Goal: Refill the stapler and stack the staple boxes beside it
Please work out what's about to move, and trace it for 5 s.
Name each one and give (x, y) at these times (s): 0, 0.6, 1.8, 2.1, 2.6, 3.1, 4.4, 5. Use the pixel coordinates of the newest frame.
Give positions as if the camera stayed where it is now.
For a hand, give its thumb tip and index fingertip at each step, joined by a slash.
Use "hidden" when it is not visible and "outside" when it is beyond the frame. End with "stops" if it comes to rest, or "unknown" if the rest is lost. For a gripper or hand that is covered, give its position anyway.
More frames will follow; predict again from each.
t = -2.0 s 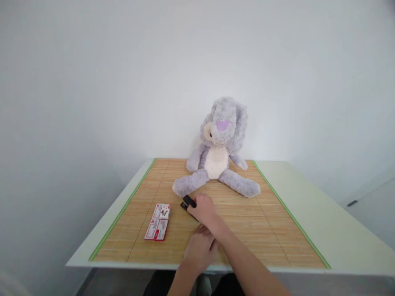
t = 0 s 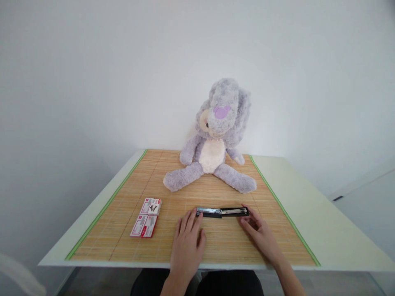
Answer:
red and white staple box with staples picture: (149, 225) (149, 225) (214, 235) (213, 235) (216, 235) (204, 234) (216, 236) (216, 236)
left hand: (200, 231)/(204, 213) (171, 233)/(170, 220) (210, 245)/(212, 219) (205, 247)/(205, 231) (205, 244)/(204, 231) (204, 244)/(204, 231) (212, 249)/(209, 232) (209, 246)/(209, 231)
right hand: (244, 220)/(244, 205) (244, 221)/(248, 205) (228, 234)/(223, 240) (224, 244)/(220, 226) (225, 238)/(221, 223) (209, 236)/(206, 236) (227, 242)/(224, 237) (226, 243)/(221, 232)

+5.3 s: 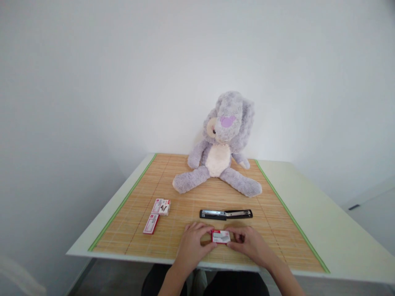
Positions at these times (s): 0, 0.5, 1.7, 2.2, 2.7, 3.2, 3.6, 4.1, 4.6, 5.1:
black stapler: (226, 215) (226, 215) (230, 223) (230, 223) (231, 224) (230, 222) (229, 222) (218, 223) (215, 223) (228, 220)
left hand: (217, 246)/(217, 230) (203, 223)/(201, 212) (210, 231)/(210, 221) (210, 232)/(210, 222) (210, 232)/(210, 221) (210, 232)/(210, 221) (210, 231)/(210, 221) (210, 232)/(210, 221) (211, 231)/(210, 220) (210, 227)/(210, 216)
right hand: (229, 244)/(225, 234) (226, 241)/(222, 227) (221, 224)/(218, 222) (225, 232)/(223, 228) (229, 229)/(227, 216) (255, 219)/(250, 212) (244, 216)/(242, 209) (222, 220)/(223, 216) (213, 228)/(211, 221) (235, 225)/(232, 218)

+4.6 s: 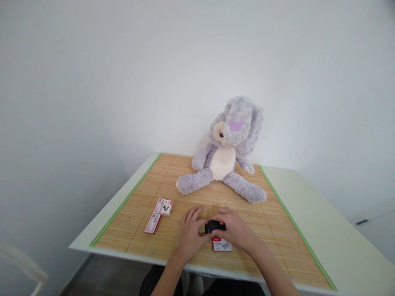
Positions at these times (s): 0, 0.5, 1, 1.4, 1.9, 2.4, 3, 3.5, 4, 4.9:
black stapler: (217, 227) (230, 225) (237, 228) (237, 227) (235, 229) (230, 233) stops
red and white staple box with staples picture: (222, 245) (222, 245) (222, 243) (212, 236) (214, 235) (220, 238) (220, 240) (220, 239) (220, 239) hidden
staple box with red-bordered label: (159, 206) (159, 206) (159, 206) (159, 206) (159, 206) (159, 206) (159, 206) (159, 206) (160, 206) (218, 239)
left hand: (213, 235)/(212, 224) (211, 231)/(212, 220) (220, 252)/(216, 236) (219, 247)/(213, 236) (214, 250)/(215, 227) (223, 257)/(220, 229) (225, 259)/(225, 231) (181, 217)/(181, 207) (164, 207)/(158, 202) (225, 258)/(221, 226)
right hand: (215, 233)/(213, 224) (237, 231)/(234, 223) (238, 232)/(246, 236) (238, 233)/(245, 237) (236, 248)/(236, 229) (234, 255)/(233, 235) stops

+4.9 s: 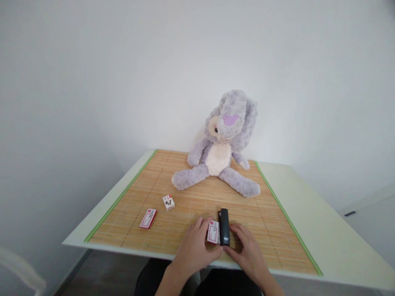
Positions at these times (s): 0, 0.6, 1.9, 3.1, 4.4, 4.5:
staple box with red-bordered label: (148, 218) (148, 218) (161, 221) (216, 232) stops
small white box with dark picture: (169, 202) (169, 202) (169, 202) (169, 202) (209, 207) (212, 208)
left hand: (219, 250)/(215, 219) (219, 249)/(217, 229) (160, 229)/(161, 212) (219, 247)/(220, 223) (205, 208)/(202, 203) (208, 209)/(206, 204)
right hand: (227, 246)/(227, 229) (227, 247)/(227, 229) (226, 248)/(227, 230) (226, 248)/(227, 230) (221, 249)/(225, 222) (221, 249)/(225, 221)

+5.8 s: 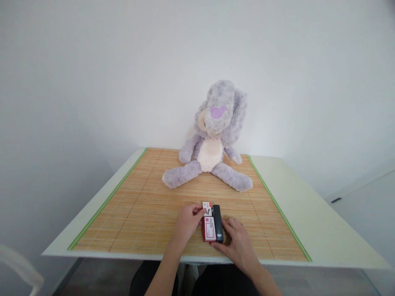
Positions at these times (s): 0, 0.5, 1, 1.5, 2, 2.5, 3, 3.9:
black stapler: (218, 223) (218, 223) (218, 223) (218, 224) (219, 224) (223, 223) (259, 222) (261, 221)
staple box with red-bordered label: (210, 229) (210, 229) (210, 229) (211, 231) (211, 231) (216, 230) (254, 229) (255, 227)
small white box with dark picture: (207, 209) (208, 210) (209, 211) (208, 211) (208, 212) (212, 211) (245, 210) (247, 210)
left hand: (207, 210)/(207, 211) (209, 210)/(209, 206) (209, 212)/(208, 206) (206, 217)/(208, 211) (204, 221)/(208, 215) (208, 222)/(214, 216) (248, 233)/(254, 219) (251, 234)/(249, 212)
right hand: (214, 243)/(218, 220) (215, 243)/(219, 220) (215, 242)/(219, 223) (216, 244)/(218, 225) (216, 244)/(219, 225) (220, 243)/(223, 228) (258, 240)/(259, 229) (260, 239)/(262, 227)

